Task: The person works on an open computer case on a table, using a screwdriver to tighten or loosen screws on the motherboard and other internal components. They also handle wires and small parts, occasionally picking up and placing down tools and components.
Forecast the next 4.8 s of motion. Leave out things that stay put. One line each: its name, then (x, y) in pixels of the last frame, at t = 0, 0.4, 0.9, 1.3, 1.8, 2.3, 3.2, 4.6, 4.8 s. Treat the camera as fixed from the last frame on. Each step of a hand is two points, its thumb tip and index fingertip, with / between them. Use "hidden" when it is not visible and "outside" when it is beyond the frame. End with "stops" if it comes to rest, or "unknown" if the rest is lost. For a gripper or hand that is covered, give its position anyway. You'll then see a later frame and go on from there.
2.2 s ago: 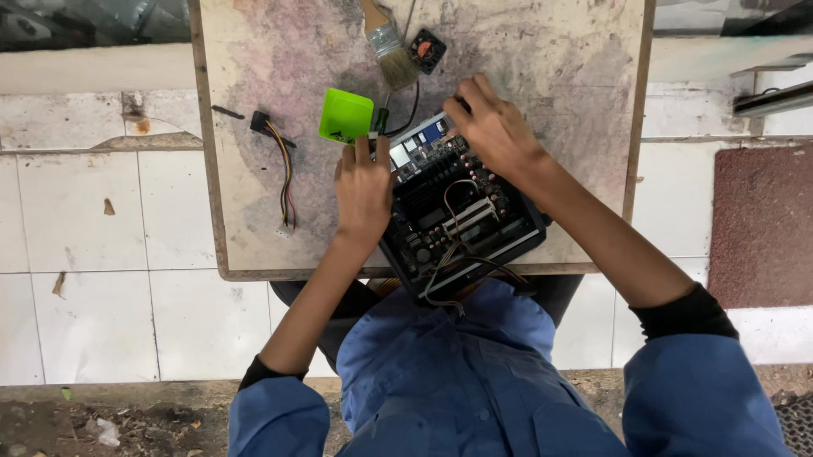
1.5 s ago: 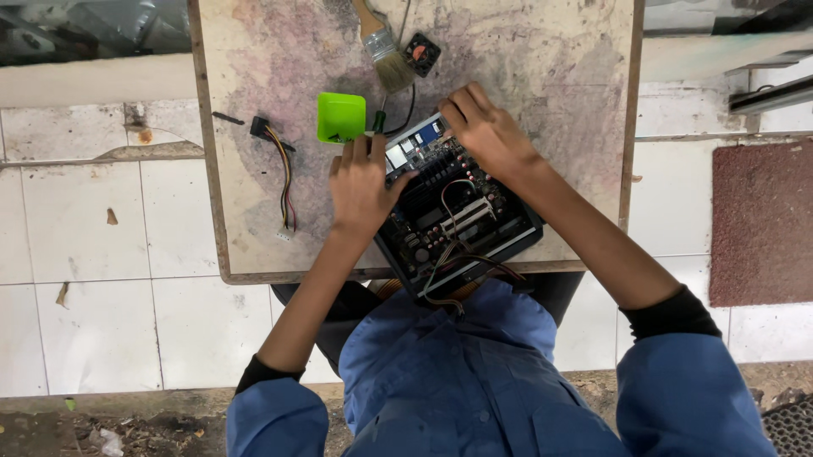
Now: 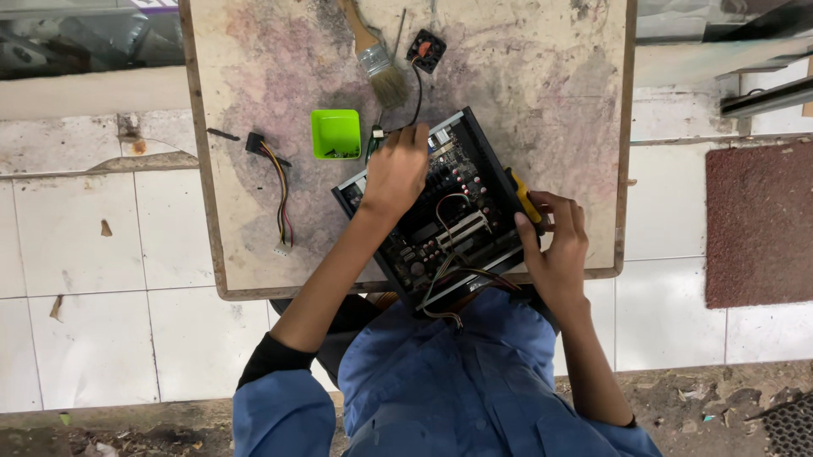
open black computer case with motherboard: (434, 211) (434, 211) (434, 209) (435, 208) (428, 202) (422, 195) (426, 203) (422, 194) (425, 196)
left hand: (420, 154)/(419, 135) (425, 155)/(418, 135) (423, 154)/(421, 131) (422, 148)/(419, 135) (411, 146)/(421, 134) (411, 132)/(418, 140) (408, 129)/(419, 141) (339, 185)/(338, 166) (348, 186)/(343, 167)
right hand: (520, 214)/(534, 194) (525, 221)/(516, 197) (521, 219)/(517, 195) (570, 230)/(562, 226) (477, 223)/(483, 198) (432, 223)/(419, 198) (424, 234)/(419, 195) (413, 228)/(408, 188) (411, 228)/(403, 189)

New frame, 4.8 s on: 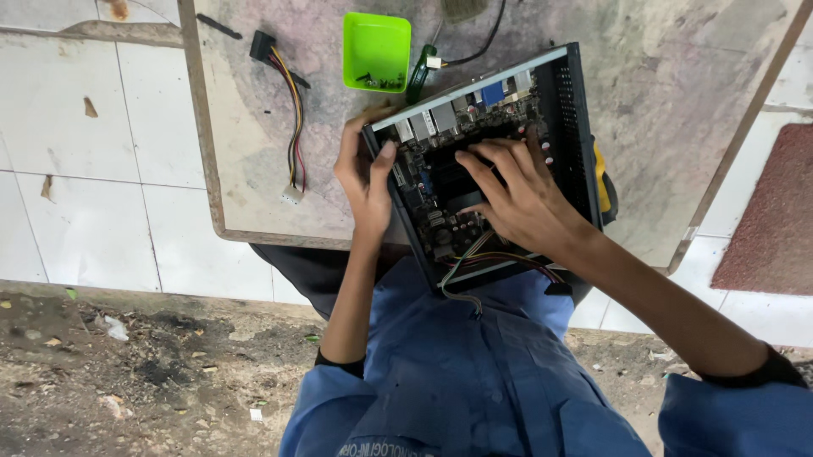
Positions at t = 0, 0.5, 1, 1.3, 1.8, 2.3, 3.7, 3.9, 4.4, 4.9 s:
left hand: (387, 138)/(382, 108) (413, 133)/(394, 97) (400, 133)/(397, 95) (400, 128)/(393, 99) (406, 127)/(399, 100) (400, 125)/(397, 101) (408, 127)/(400, 95) (408, 126)/(399, 96) (407, 131)/(399, 97) (410, 135)/(400, 99)
right hand: (457, 202)/(458, 153) (461, 196)/(462, 151) (461, 198)/(461, 151) (457, 201)/(460, 155) (463, 196)/(465, 151) (461, 199)/(470, 153) (470, 199)/(467, 151) (468, 197)/(470, 150) (469, 194)/(469, 145) (467, 190)/(466, 137)

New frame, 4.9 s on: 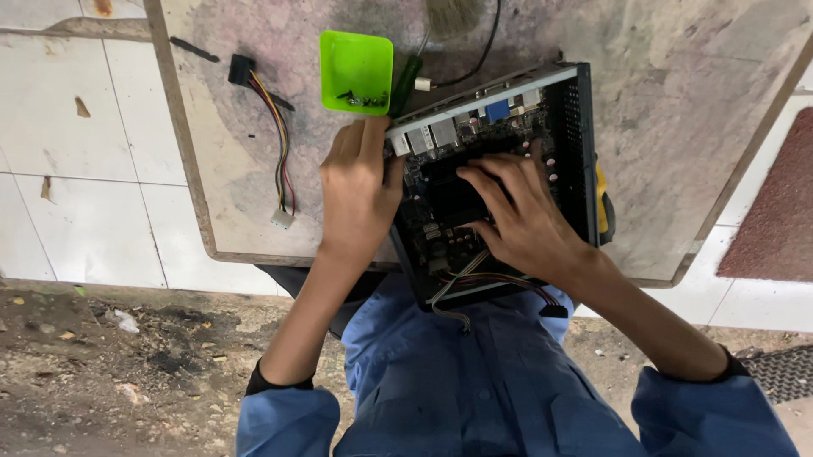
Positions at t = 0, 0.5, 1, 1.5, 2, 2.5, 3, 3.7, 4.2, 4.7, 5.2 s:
open black computer case with motherboard: (493, 188) (488, 187) (477, 198) (477, 205) (479, 207) (481, 216) (483, 210) (486, 214) (484, 216) (485, 216) (470, 219)
left hand: (400, 157)/(388, 124) (394, 156)/(387, 126) (379, 153)/(389, 140) (379, 145)/(392, 132) (382, 144)/(393, 128) (416, 191)/(340, 142) (408, 268)/(373, 216) (399, 266)/(370, 219) (399, 264)/(364, 222) (402, 269)/(373, 223) (389, 278)/(360, 225)
right hand: (461, 217)/(457, 168) (462, 215)/(456, 171) (449, 221)/(454, 174) (443, 226)/(453, 177) (444, 224)/(453, 177) (459, 225)/(452, 186) (453, 226)/(457, 183) (460, 223)/(457, 179) (459, 222)/(461, 176) (459, 223)/(458, 180) (445, 227)/(443, 183)

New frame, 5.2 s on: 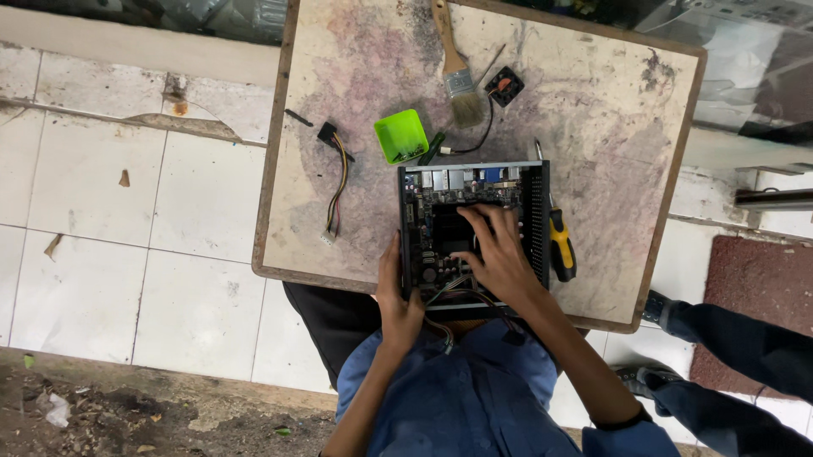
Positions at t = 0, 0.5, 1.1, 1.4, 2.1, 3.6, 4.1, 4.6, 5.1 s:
open black computer case with motherboard: (475, 239) (472, 241) (464, 242) (460, 240) (456, 245) (456, 247) (456, 248) (467, 243) (471, 232)
left hand: (409, 289)/(398, 234) (412, 284)/(395, 236) (401, 341)/(395, 321) (401, 341)/(390, 325) (406, 332)/(392, 323) (394, 331)/(384, 299) (399, 327)/(385, 299) (394, 313)/(394, 289) (448, 250)/(404, 183)
right hand: (455, 249)/(458, 211) (457, 250)/(455, 211) (444, 261)/(451, 218) (444, 263)/(450, 219) (443, 264)/(451, 220) (449, 258)/(454, 215) (445, 258)/(452, 215) (444, 252)/(474, 199) (459, 244)/(511, 179)

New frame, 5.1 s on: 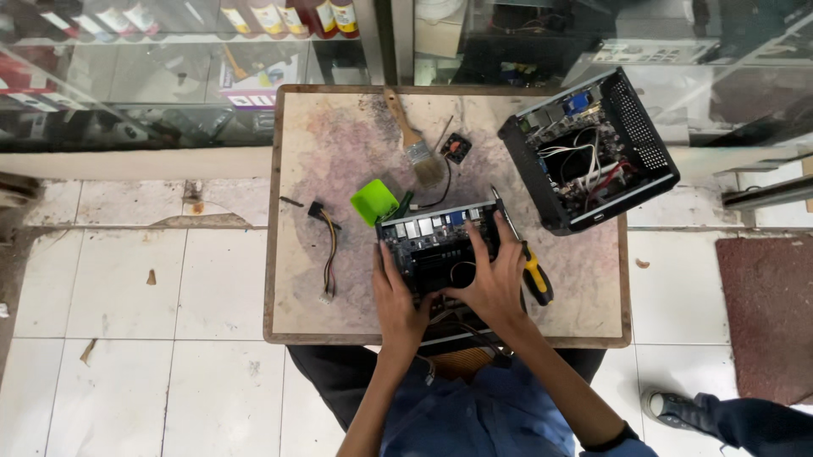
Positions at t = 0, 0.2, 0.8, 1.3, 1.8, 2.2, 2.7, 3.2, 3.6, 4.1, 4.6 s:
yellow and black screwdriver: (535, 273) (535, 273) (535, 273) (525, 259) (583, 272) (602, 256) (442, 222) (438, 231) (433, 231) (424, 236) (421, 236)
left hand: (433, 293)/(381, 241) (433, 290)/(383, 241) (428, 291)/(380, 247) (433, 288)/(377, 250) (429, 288)/(372, 254) (430, 291)/(378, 251) (434, 295)/(414, 261) (434, 294)/(416, 261) (434, 294)/(416, 259) (436, 295)/(418, 260) (438, 292)/(416, 253)
right hand: (441, 286)/(469, 222) (439, 283)/(469, 221) (479, 283)/(505, 235) (537, 265)/(537, 250) (572, 278)/(596, 271) (619, 265)/(616, 239) (415, 236)/(427, 204) (424, 240)/(420, 211) (421, 240)/(415, 215) stops

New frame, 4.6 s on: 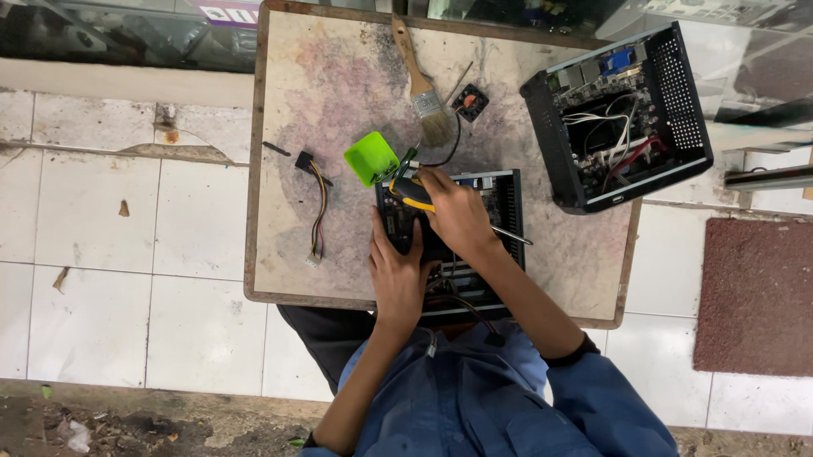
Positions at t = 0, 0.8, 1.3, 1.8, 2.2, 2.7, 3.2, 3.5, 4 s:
yellow and black screwdriver: (423, 199) (415, 201) (411, 200) (577, 250) (646, 340) (430, 165) (433, 160) (438, 159) (417, 168)
left hand: (436, 262)/(417, 219) (435, 261)/(416, 221) (435, 260)/(417, 219) (430, 266)/(409, 229) (368, 191)/(345, 141) (365, 181)/(345, 142) (369, 187)/(343, 144) stops
right hand: (427, 206)/(417, 175) (395, 202)/(418, 182) (391, 203)/(413, 181) (543, 237)/(556, 234) (703, 375)/(672, 311) (406, 164)/(444, 141) (412, 154)/(433, 141) (417, 146)/(423, 144) (389, 162)/(405, 155)

